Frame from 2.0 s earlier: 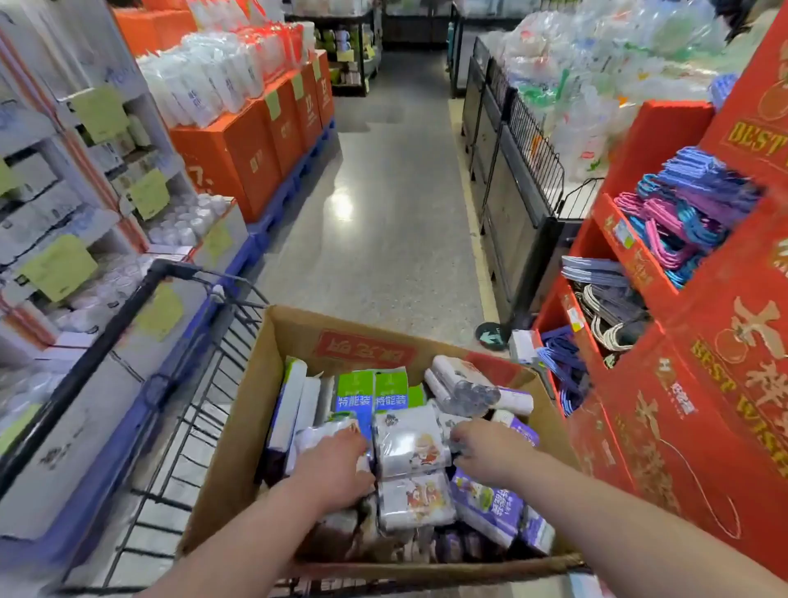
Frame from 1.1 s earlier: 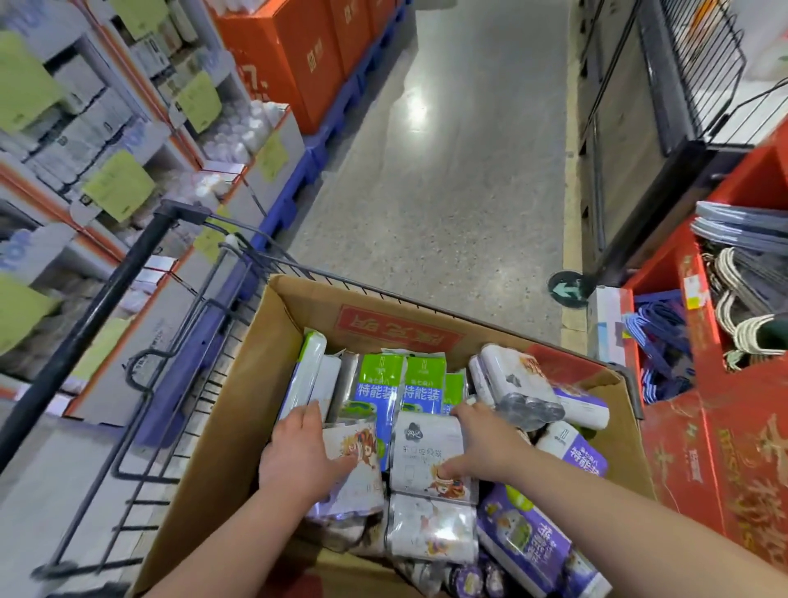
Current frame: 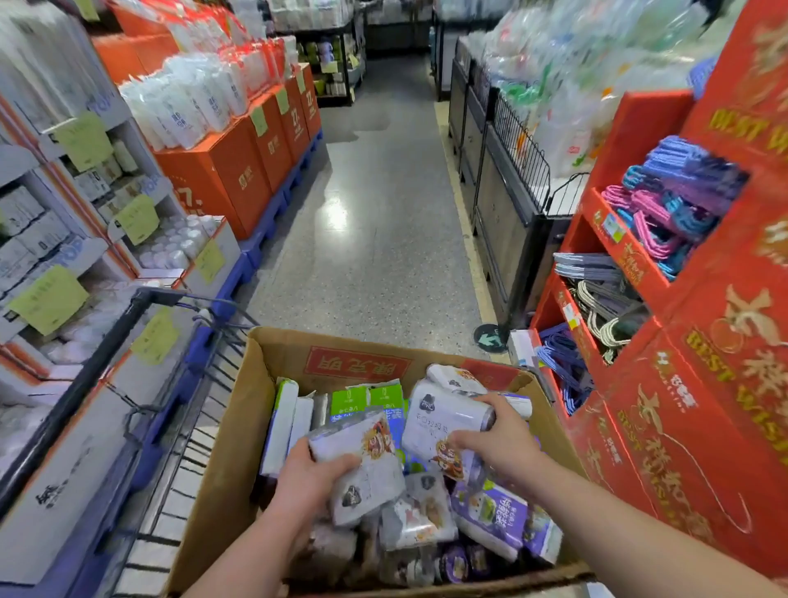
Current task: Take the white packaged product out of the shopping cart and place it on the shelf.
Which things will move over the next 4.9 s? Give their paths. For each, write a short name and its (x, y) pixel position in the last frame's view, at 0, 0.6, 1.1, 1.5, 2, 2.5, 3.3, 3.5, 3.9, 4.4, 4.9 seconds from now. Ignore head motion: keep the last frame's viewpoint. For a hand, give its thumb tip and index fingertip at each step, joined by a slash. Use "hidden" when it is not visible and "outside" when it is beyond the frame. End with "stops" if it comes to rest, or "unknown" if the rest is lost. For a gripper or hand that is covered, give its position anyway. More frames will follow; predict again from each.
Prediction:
white garbage bag pack with lion print: (358, 466) outside hidden hidden hidden hidden hidden hidden hidden outside outside
white garbage bag pack with lion print: (445, 429) outside hidden hidden hidden hidden hidden hidden hidden hidden hidden
left hand: (359, 462)/(342, 443) (614, 556)/(597, 515) unknown
right hand: (449, 444)/(469, 408) outside unknown

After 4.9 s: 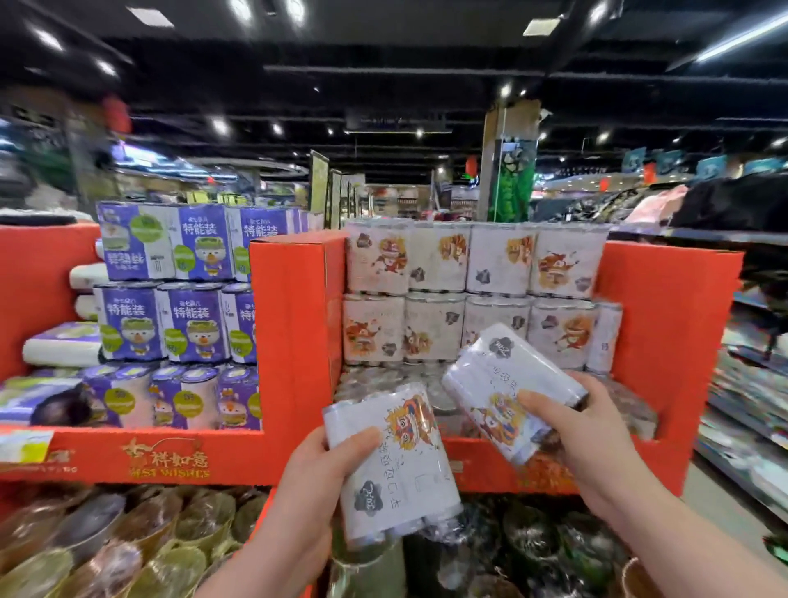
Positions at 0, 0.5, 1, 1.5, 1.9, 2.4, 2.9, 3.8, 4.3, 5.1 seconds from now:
white garbage bag pack with lion print: (392, 464) (389, 397) (416, 361) (407, 344) (410, 320) (383, 331) (373, 336) stops
white garbage bag pack with lion print: (512, 391) (479, 351) (496, 353) (492, 375) (484, 358) (484, 358) (484, 358) (490, 350) (454, 312) (467, 305)
left hand: (382, 440)/(382, 426) (382, 375)/(381, 369) (402, 338)/(398, 335) (394, 325)/(384, 324) (398, 318)/(386, 310) (400, 402)/(390, 389) (402, 393)/(383, 344) (439, 381)/(425, 351) (431, 336)/(419, 316) (428, 343)/(402, 318)
right hand: (514, 395)/(536, 375) (488, 358)/(508, 349) (492, 352)/(514, 359) (501, 357)/(516, 354) (415, 335)/(427, 324) (389, 324)/(385, 291) (386, 338)/(399, 331) (482, 353)/(496, 329) (452, 335)/(463, 314) (462, 300)/(469, 273)

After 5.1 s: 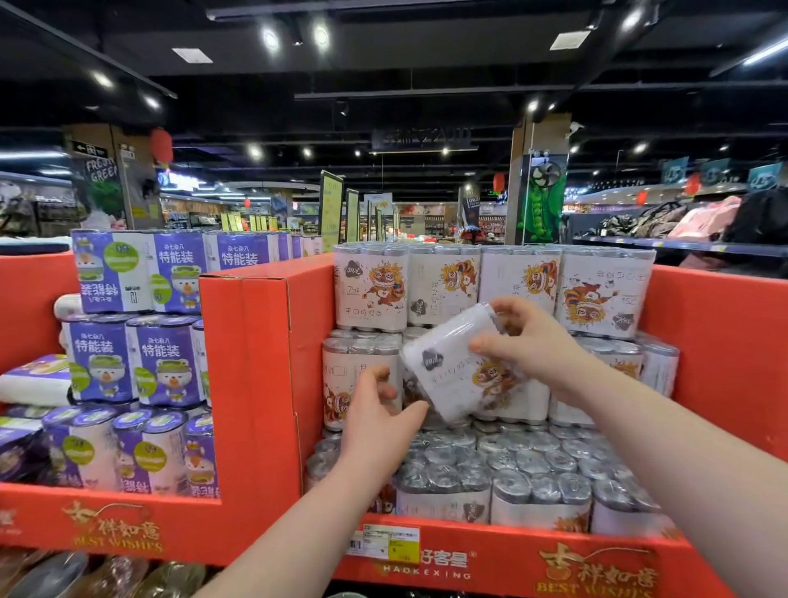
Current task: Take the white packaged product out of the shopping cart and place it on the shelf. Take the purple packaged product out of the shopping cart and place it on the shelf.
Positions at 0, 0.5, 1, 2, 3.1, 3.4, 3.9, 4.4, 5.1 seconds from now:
white garbage bag pack with lion print: (462, 363) (439, 381) (438, 381) (441, 384) (441, 387) (439, 388) (450, 385) (450, 385) hidden
left hand: (424, 396)/(394, 363) (409, 413)/(389, 338) (399, 405)/(385, 335) (397, 404)/(383, 334) (401, 424)/(382, 351) (402, 426)/(383, 355) (406, 470)/(395, 412) outside unknown
right hand: (466, 344)/(478, 308) (425, 378)/(430, 318) (441, 379)/(459, 324) (451, 363)/(457, 322) (444, 376)/(452, 336) (456, 383)/(455, 327) (438, 442)/(428, 402) outside unknown

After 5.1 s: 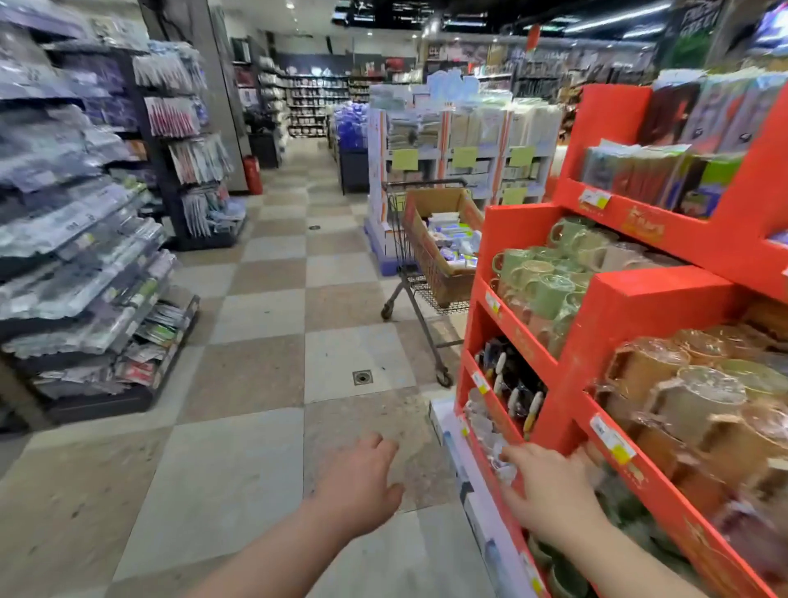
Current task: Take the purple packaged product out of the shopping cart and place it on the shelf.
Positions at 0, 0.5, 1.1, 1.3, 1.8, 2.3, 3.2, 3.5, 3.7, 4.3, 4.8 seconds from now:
white garbage bag pack with lion print: hidden hidden (438, 239) (438, 239) (438, 239) (438, 239) (438, 239) (437, 240) (437, 242) (441, 236) (459, 218)
white garbage bag pack with lion print: hidden hidden hidden hidden hidden hidden hidden (423, 229) (423, 229) (424, 229) (442, 209)
left hand: (405, 475)/(398, 439) (375, 325)/(369, 310) (339, 293)/(335, 287) (327, 270)/(325, 265) (354, 233)/(354, 230) (391, 211)/(393, 211) (430, 223)/(433, 225) (427, 225)/(433, 226) (424, 228)/(431, 230) (422, 228)/(429, 230) (442, 211)/(446, 210)
right hand: (497, 475)/(491, 449) (440, 369)/(434, 363) (393, 261)/(392, 255) (380, 246)/(380, 241) (387, 238)/(389, 238) (419, 220)/(422, 220) (438, 236)/(446, 241) (434, 237)/(452, 244) (432, 237)/(445, 249) (438, 234)/(449, 239) (457, 218)/(467, 218)

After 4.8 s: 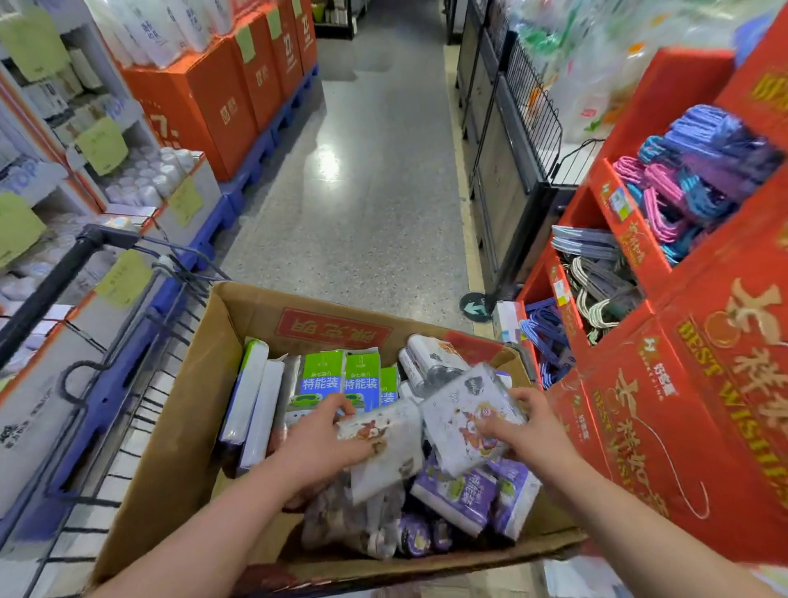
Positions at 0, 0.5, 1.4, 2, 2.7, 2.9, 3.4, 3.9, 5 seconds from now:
white garbage bag pack with lion print: (473, 418) outside hidden hidden hidden hidden hidden outside outside
white garbage bag pack with lion print: (382, 448) outside hidden hidden hidden hidden outside outside outside
left hand: (377, 445)/(359, 419) (670, 558)/(649, 507) unknown
right hand: (475, 425)/(498, 397) outside unknown

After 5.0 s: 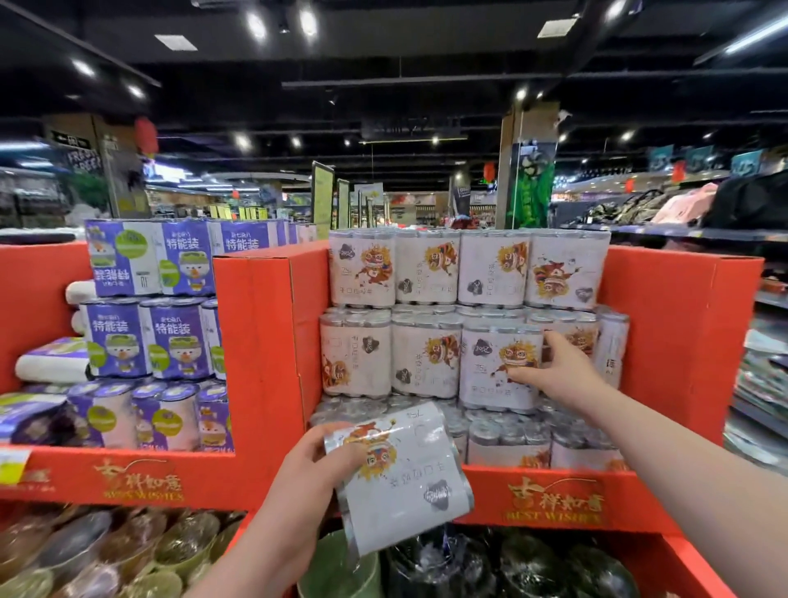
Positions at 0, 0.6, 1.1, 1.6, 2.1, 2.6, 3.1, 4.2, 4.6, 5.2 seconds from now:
white garbage bag pack with lion print: (400, 476) (396, 460) (406, 450) (485, 433) (568, 383) (576, 371) (599, 325) (587, 344) (612, 364) (585, 365)
left hand: (372, 453)/(369, 434) (360, 436)/(364, 421) (370, 424)/(374, 413) (433, 372)/(448, 380) (498, 375)/(520, 391) (517, 340)/(525, 359) (555, 367)/(518, 343) (541, 351)/(540, 344) (521, 352)/(514, 319) (523, 351)/(523, 299)
right hand: (503, 376)/(523, 346) (507, 365)/(537, 331) (508, 358)/(543, 327) (498, 430)/(497, 389) (585, 398)/(598, 364) (589, 380)/(595, 369) (621, 330)/(621, 303) (610, 331)/(621, 301) (586, 345)/(566, 302) (583, 357)/(576, 317)

